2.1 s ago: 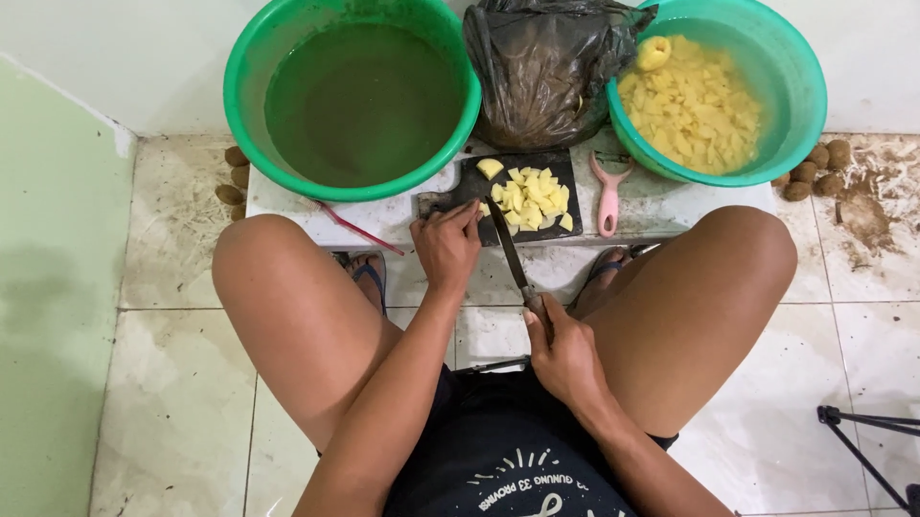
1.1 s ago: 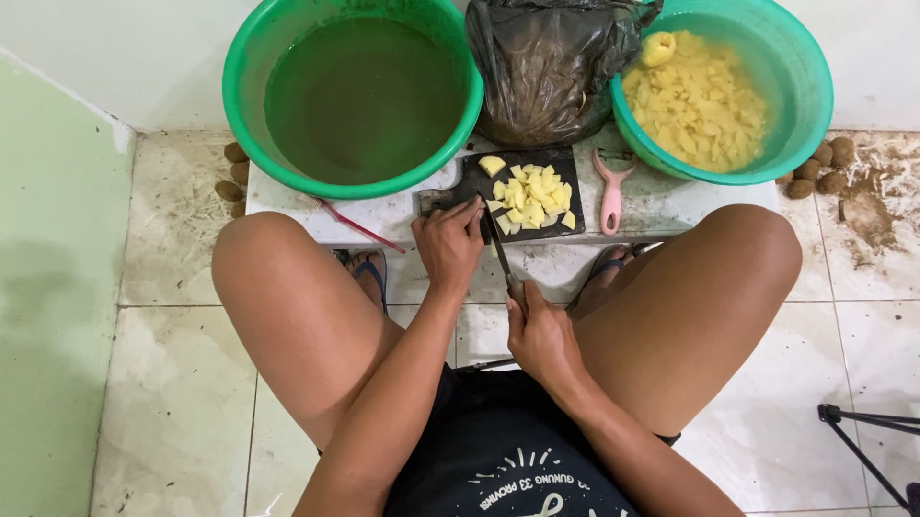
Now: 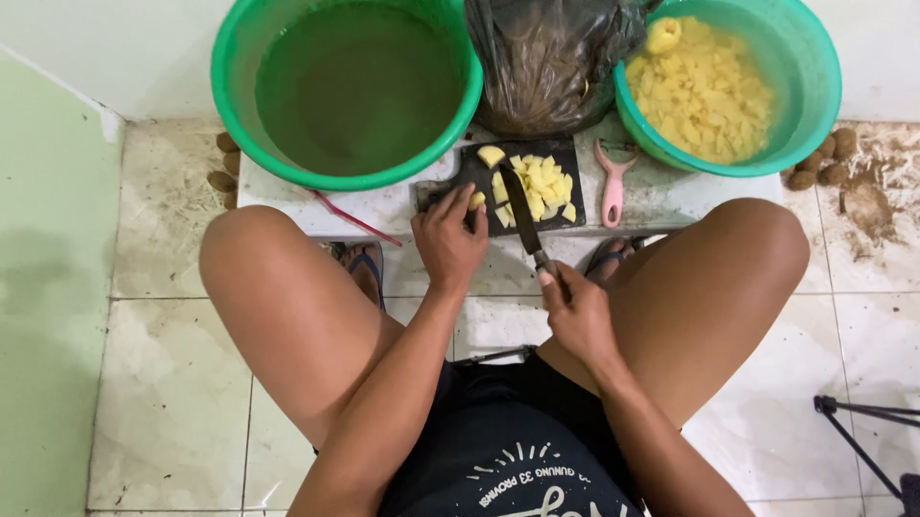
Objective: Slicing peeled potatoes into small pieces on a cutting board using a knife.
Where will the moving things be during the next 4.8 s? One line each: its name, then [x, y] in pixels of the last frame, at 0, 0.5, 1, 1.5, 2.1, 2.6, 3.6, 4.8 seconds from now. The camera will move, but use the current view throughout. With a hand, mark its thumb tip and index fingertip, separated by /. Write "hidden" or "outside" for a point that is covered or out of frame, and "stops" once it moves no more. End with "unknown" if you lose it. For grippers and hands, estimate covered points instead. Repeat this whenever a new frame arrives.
dark-bladed kitchen knife: [530, 238] [586, 177] [607, 315] [599, 309] [611, 202] [596, 192] [563, 209] [557, 210]
small peeled potato wedge: [476, 200] [528, 129] [528, 129] [528, 129] [528, 129] [535, 112] [547, 86] [559, 94]
pile of chopped potato pieces: [536, 188] [536, 188] [536, 188] [536, 188] [536, 188] [536, 188] [551, 158] [556, 159]
left hand: [479, 206]/[473, 185] [489, 247]/[485, 253] [482, 290]/[478, 283] [489, 311]/[486, 299] [551, 298]/[547, 296] [525, 171]/[528, 159] [492, 180]/[492, 167] [497, 185]/[497, 170]
right hand: [543, 280]/[545, 268] [610, 235]/[617, 217] [630, 375]/[630, 347] [622, 364]/[625, 339] [625, 254]/[615, 243] [615, 238]/[614, 227] [589, 243]/[596, 224] [573, 246]/[581, 229]

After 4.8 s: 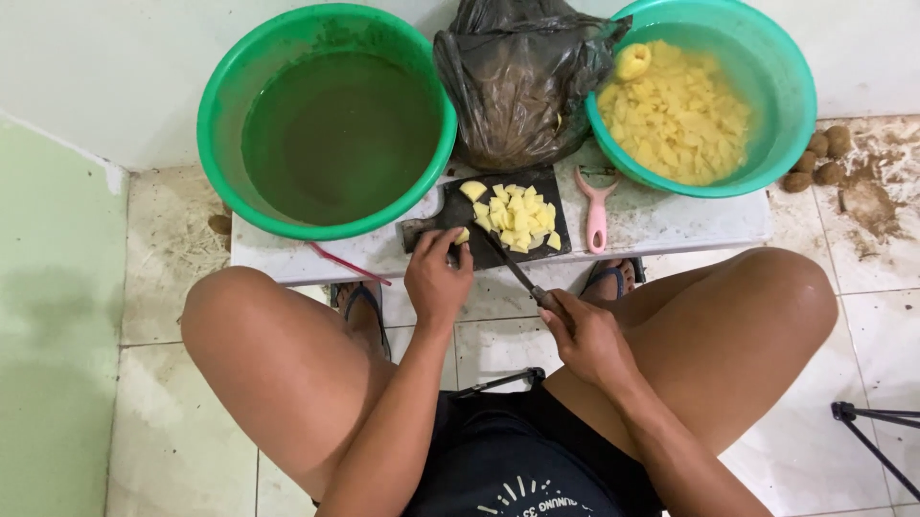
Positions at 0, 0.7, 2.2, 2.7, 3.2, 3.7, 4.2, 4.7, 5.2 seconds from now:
dark-bladed kitchen knife: [522, 276] [524, 270] [503, 291] [497, 289] [503, 295] [499, 293] [495, 284] [506, 304] [501, 296]
right hand: [540, 317]/[550, 292] [539, 305]/[551, 288] [516, 337]/[523, 313] [503, 332]/[517, 308] [507, 335]/[523, 312] [510, 339]/[522, 313] [500, 325]/[515, 304] [511, 352]/[529, 331] [518, 349]/[522, 334]

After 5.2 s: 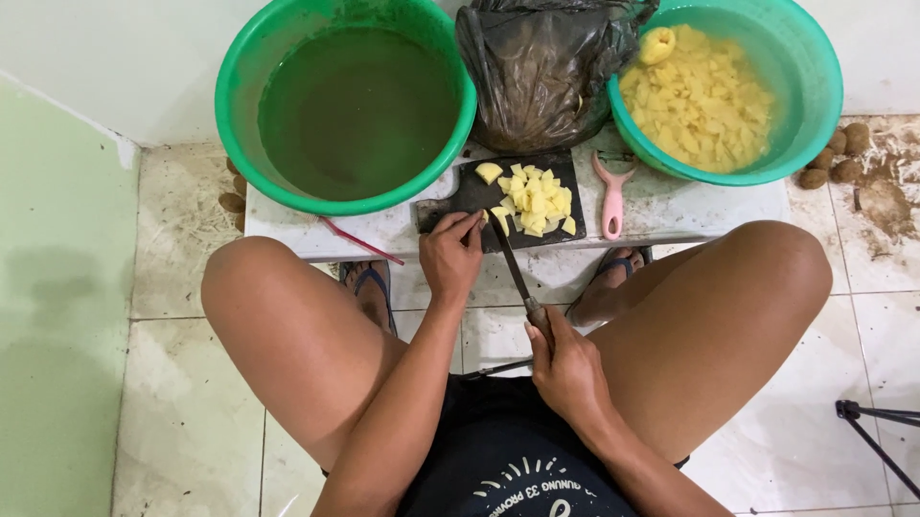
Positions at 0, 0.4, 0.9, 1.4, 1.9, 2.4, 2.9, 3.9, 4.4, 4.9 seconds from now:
right hand: [533, 332]/[537, 317] [515, 314]/[530, 293] [532, 339]/[550, 318] [523, 324]/[536, 303] [522, 329]/[539, 307] [525, 328]/[540, 305] [516, 316]/[530, 295] [530, 334]/[535, 320] [519, 320]/[533, 299] [535, 328]/[551, 303]

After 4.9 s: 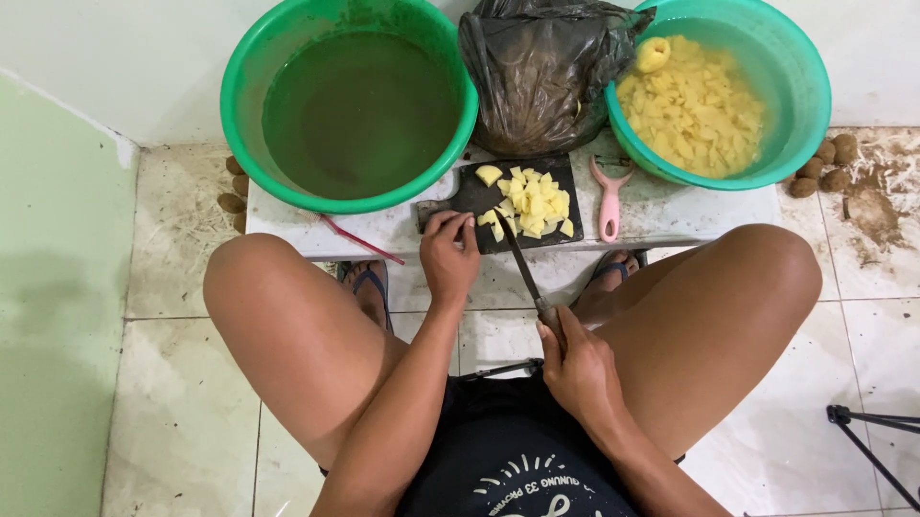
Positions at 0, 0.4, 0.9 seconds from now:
dark-bladed kitchen knife: [529, 281] [530, 273] [575, 261]
left hand: [467, 218]/[471, 214] [453, 218]/[457, 207] [548, 256]/[557, 233]
right hand: [536, 327]/[551, 304] [540, 313]/[552, 292] [578, 306]/[597, 273]

